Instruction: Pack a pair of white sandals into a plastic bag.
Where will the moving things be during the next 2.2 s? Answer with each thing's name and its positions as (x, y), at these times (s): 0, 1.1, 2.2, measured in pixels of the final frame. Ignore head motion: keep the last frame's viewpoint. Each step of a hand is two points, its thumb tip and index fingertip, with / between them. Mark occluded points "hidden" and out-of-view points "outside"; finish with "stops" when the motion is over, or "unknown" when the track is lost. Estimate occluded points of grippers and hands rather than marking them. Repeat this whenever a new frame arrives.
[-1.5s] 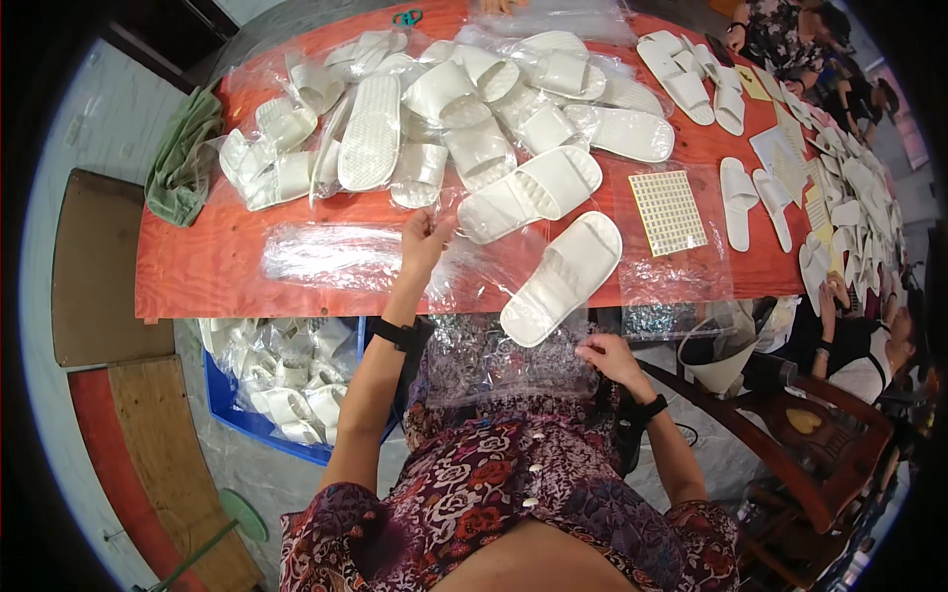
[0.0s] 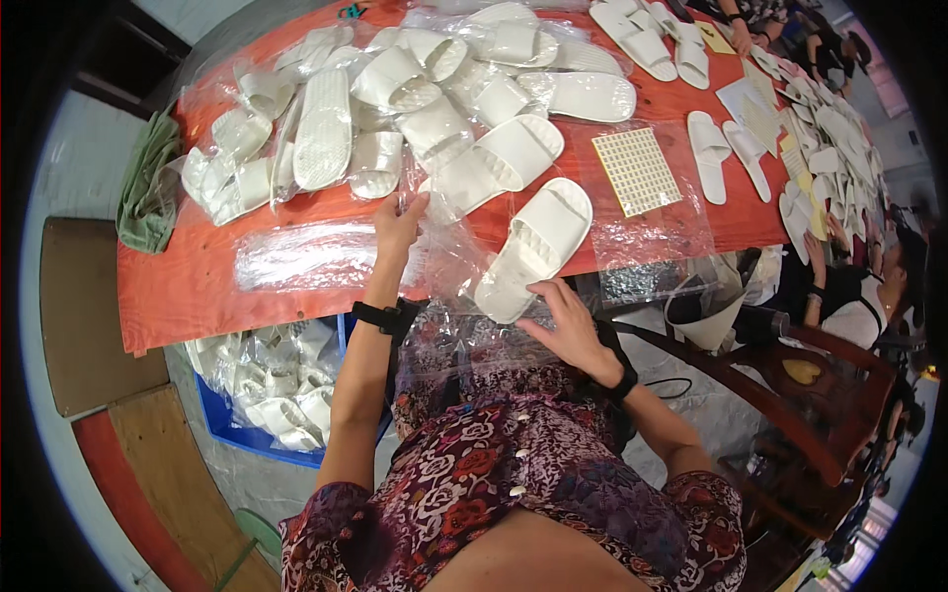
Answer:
clear plastic bag: (477, 296) (525, 314) (607, 274)
left hand: (425, 194)/(418, 205) (529, 150)/(529, 132) (579, 168)/(579, 132)
right hand: (522, 323)/(534, 291) (597, 223)/(597, 226) (652, 203)/(645, 209)

